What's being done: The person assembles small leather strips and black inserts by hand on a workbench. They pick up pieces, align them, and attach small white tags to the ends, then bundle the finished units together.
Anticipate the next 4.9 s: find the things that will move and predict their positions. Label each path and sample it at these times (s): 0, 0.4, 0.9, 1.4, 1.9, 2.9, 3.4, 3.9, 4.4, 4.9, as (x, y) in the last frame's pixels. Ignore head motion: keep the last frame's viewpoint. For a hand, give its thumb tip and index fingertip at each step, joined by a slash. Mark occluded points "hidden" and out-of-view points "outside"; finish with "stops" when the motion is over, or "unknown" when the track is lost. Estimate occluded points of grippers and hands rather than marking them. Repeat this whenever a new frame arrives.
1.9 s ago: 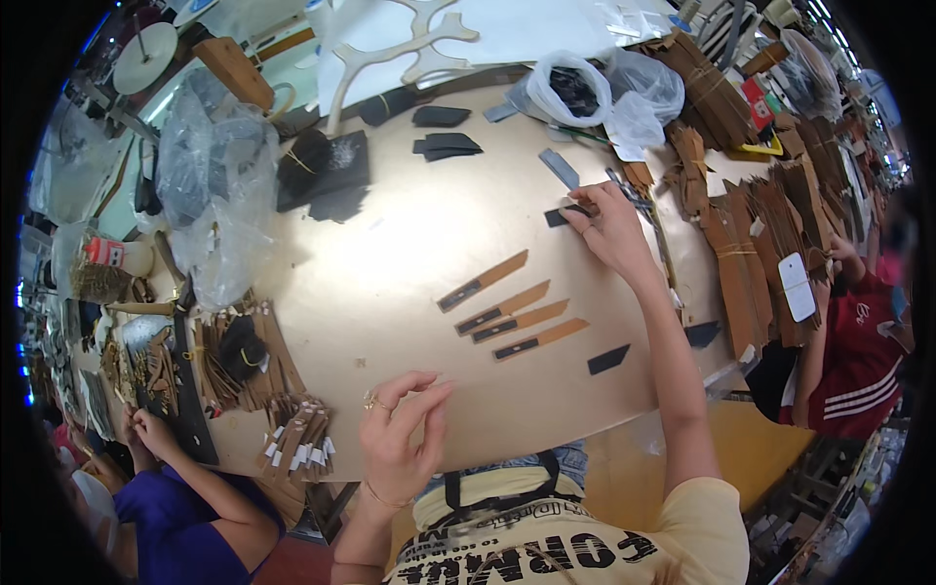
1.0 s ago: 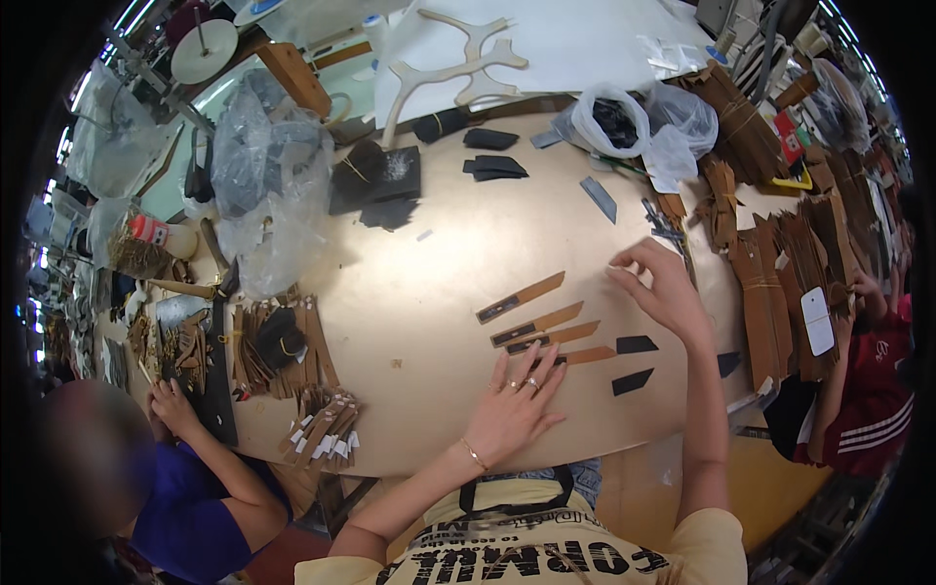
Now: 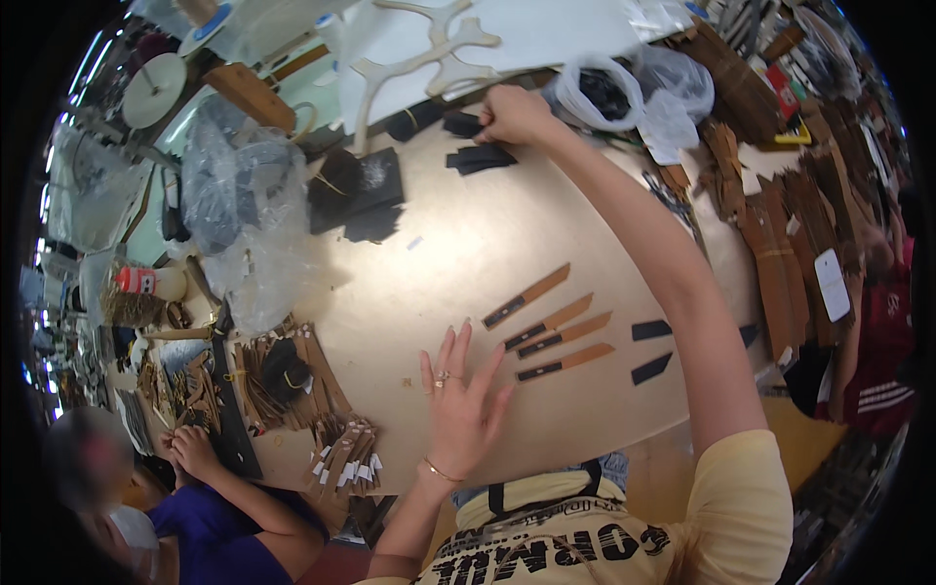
black angled insert: (464, 124) (532, 258) (604, 326) (608, 343) (633, 300) (643, 295) stops
black angled insert: (464, 124) (538, 259) (608, 327) (608, 340) (580, 315) (613, 339) (631, 255) stops
black angled insert: (464, 124) (542, 259) (611, 327) (610, 340) (581, 314) (613, 339) (651, 262) (628, 234) stops
left hand: (502, 388)/(500, 347) (507, 365)/(490, 315) (594, 334)/(602, 310) (575, 333)/(603, 341) (536, 310)/(560, 304) (586, 346)/(602, 338) (625, 271)/(620, 263) (613, 240)/(602, 231) (519, 288)/(516, 270) (508, 303)/(510, 292)
right hand: (479, 145)/(490, 126) (573, 262)/(563, 244) (635, 335)/(627, 314) (635, 356)/(625, 349) (647, 288)/(641, 272) (623, 360)/(614, 352) (640, 254)/(634, 248) (702, 260)/(699, 243) (670, 267)/(665, 252) (591, 336)/(584, 321)

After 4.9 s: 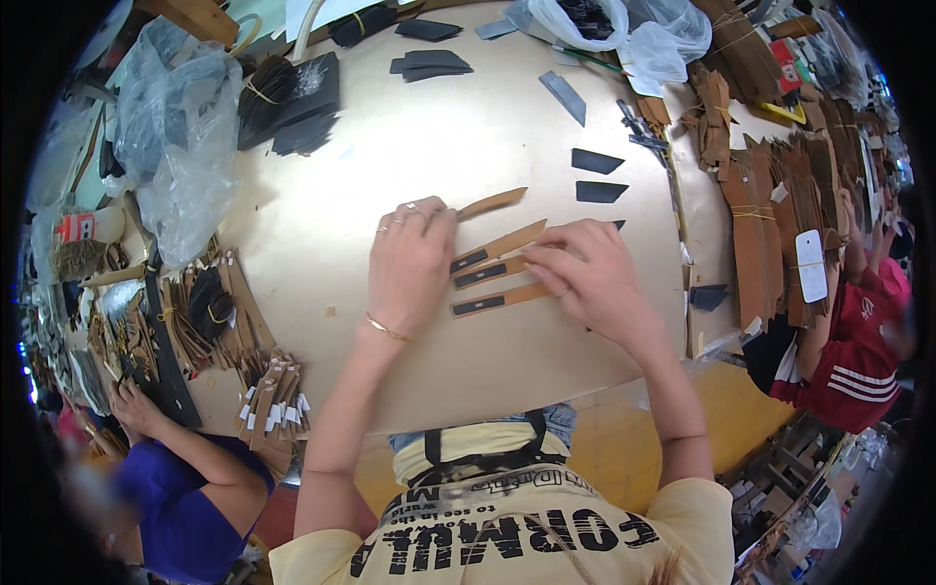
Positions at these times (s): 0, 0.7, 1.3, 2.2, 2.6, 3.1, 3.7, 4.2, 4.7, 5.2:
brown leather strip: (477, 208) (562, 326) (573, 336) (587, 281) (596, 278) stops
left hand: (448, 225)/(451, 213) (536, 322)/(544, 318) (542, 337)/(545, 331) (560, 283)/(556, 273) (564, 282)/(562, 270) (561, 283)/(561, 277) (562, 287)/(575, 272) (553, 306)/(576, 273) stops
right hand: (542, 271)/(535, 252) (666, 289)/(635, 265) (638, 323)/(611, 281) (616, 281)/(636, 232) (626, 280)/(649, 238) (619, 277)/(646, 239) (618, 276)/(645, 246) (622, 279)/(644, 246) (632, 276)/(660, 251) (632, 274)/(658, 251)

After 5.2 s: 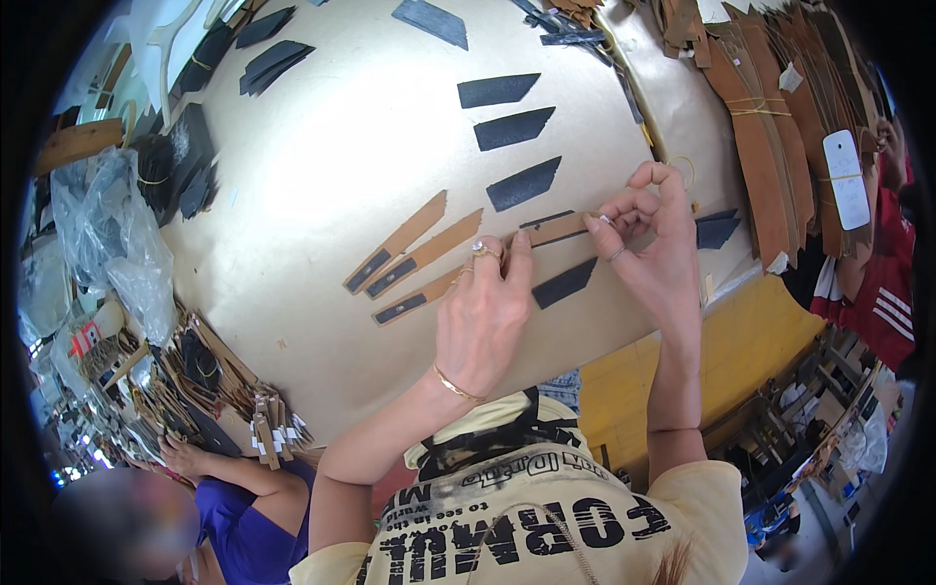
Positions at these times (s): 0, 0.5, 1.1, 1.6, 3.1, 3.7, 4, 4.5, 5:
brown leather strip: (548, 231) (547, 225) (553, 219) (563, 214) (615, 144) (613, 162) (613, 160) (613, 166) (606, 169)
clear crumpled plastic bag: (137, 278) (137, 278) (137, 278) (137, 278) (144, 312) (157, 262) (149, 266) (140, 276) (150, 270)
left hand: (500, 281)/(517, 232) (501, 262)/(509, 227) (510, 268)/(528, 231) (451, 214)/(445, 182) (153, 263)/(149, 250) (176, 210)/(170, 197) (177, 207)/(150, 176) (166, 197)/(140, 183) (176, 185)/(156, 179)
right hand: (597, 218)/(627, 182) (545, 280)/(536, 232) (557, 218)/(556, 203) (564, 213)/(565, 201) (611, 140)/(616, 123) (605, 151)/(609, 143) (608, 149)/(612, 142) (607, 155)/(611, 147) (605, 159)/(605, 151)

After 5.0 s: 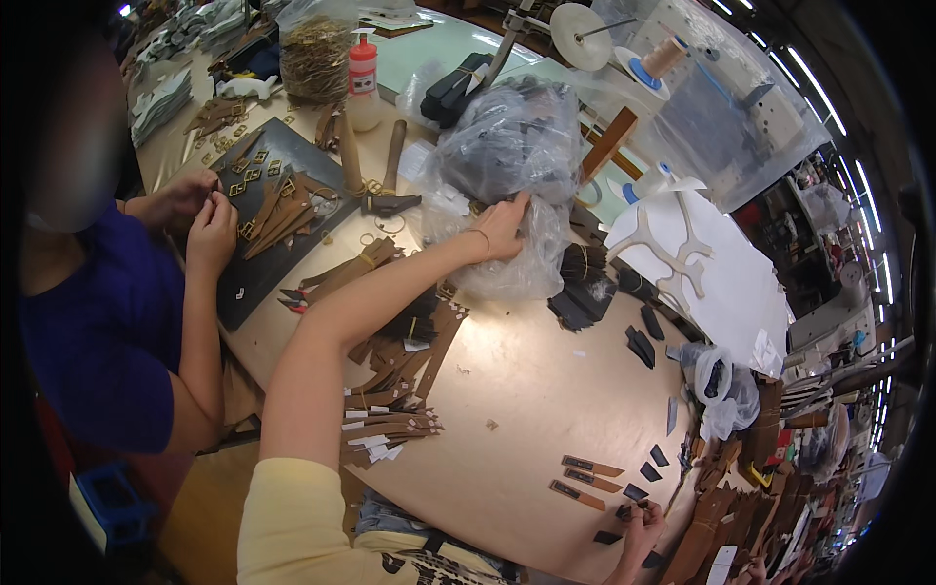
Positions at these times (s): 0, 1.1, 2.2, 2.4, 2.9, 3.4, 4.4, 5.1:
bunch of small white tags: (418, 164) (465, 208) (447, 157) (548, 236) (635, 377) stops
small white tag: hidden hidden hidden hidden hidden hidden (621, 339) (611, 507)
left hand: (519, 237)/(520, 209) (470, 205)/(461, 194) (447, 149)/(441, 145) (546, 229)/(540, 223) (631, 358)/(629, 342) (625, 369)/(625, 355) (620, 335)/(622, 324) (614, 500)/(614, 492)

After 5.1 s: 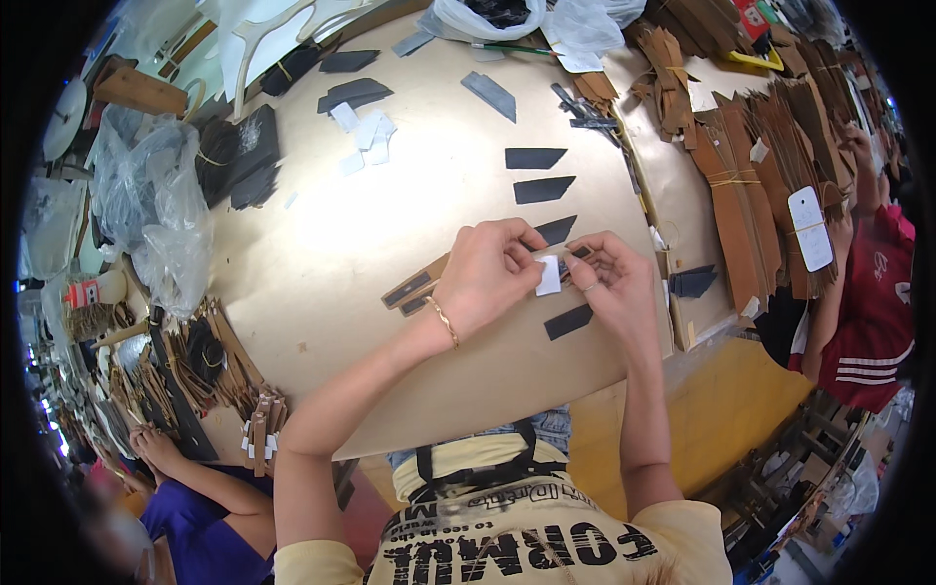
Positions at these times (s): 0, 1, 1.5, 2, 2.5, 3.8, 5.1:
black angled insert: (566, 271) (566, 271) (566, 271) (515, 300) (455, 334) hidden hidden
brown leather strip: (569, 262) (556, 271) (562, 271) (575, 264) (461, 328) hidden hidden
brown leather strip: (447, 324) (447, 324) (447, 324) (447, 324) (447, 324) (447, 324) (538, 256)
left hand: (539, 266)/(536, 251) (533, 272)/(534, 248) (504, 295)/(529, 264) (540, 288)/(551, 255) (415, 355)/(406, 334) (351, 382)/(342, 367) (509, 265)/(505, 252)
right hand: (571, 260)/(572, 252) (562, 285)/(562, 262) (559, 320)/(548, 282) (591, 264)/(601, 255) (494, 333)/(499, 311) (352, 173)/(366, 161) (567, 250)/(572, 207)

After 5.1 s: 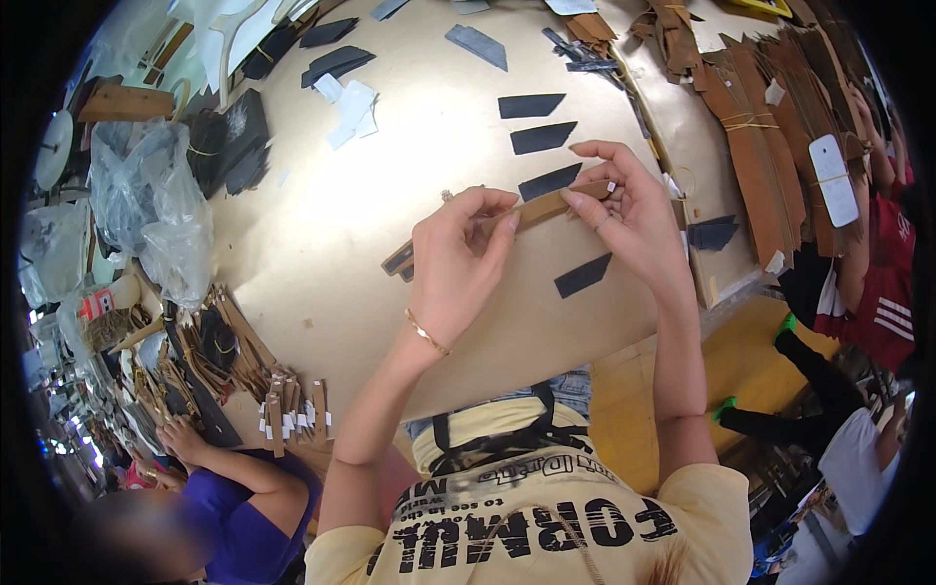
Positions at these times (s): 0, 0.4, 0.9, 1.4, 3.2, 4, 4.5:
brown leather strip: (541, 209) (528, 189) (524, 183) (528, 178) (542, 180) (535, 180) (533, 186)
left hand: (512, 220)/(508, 208) (503, 213)/(497, 201) (504, 214)/(503, 202) (507, 213)/(511, 200) (507, 226)/(523, 203) (514, 219)/(521, 179) (512, 226)/(517, 193)
right hand: (573, 202)/(576, 156) (564, 192)/(582, 136) (566, 190)/(592, 131) (567, 187)/(593, 133) (583, 222)/(564, 188) (550, 197)/(553, 184) (556, 191)/(557, 184)

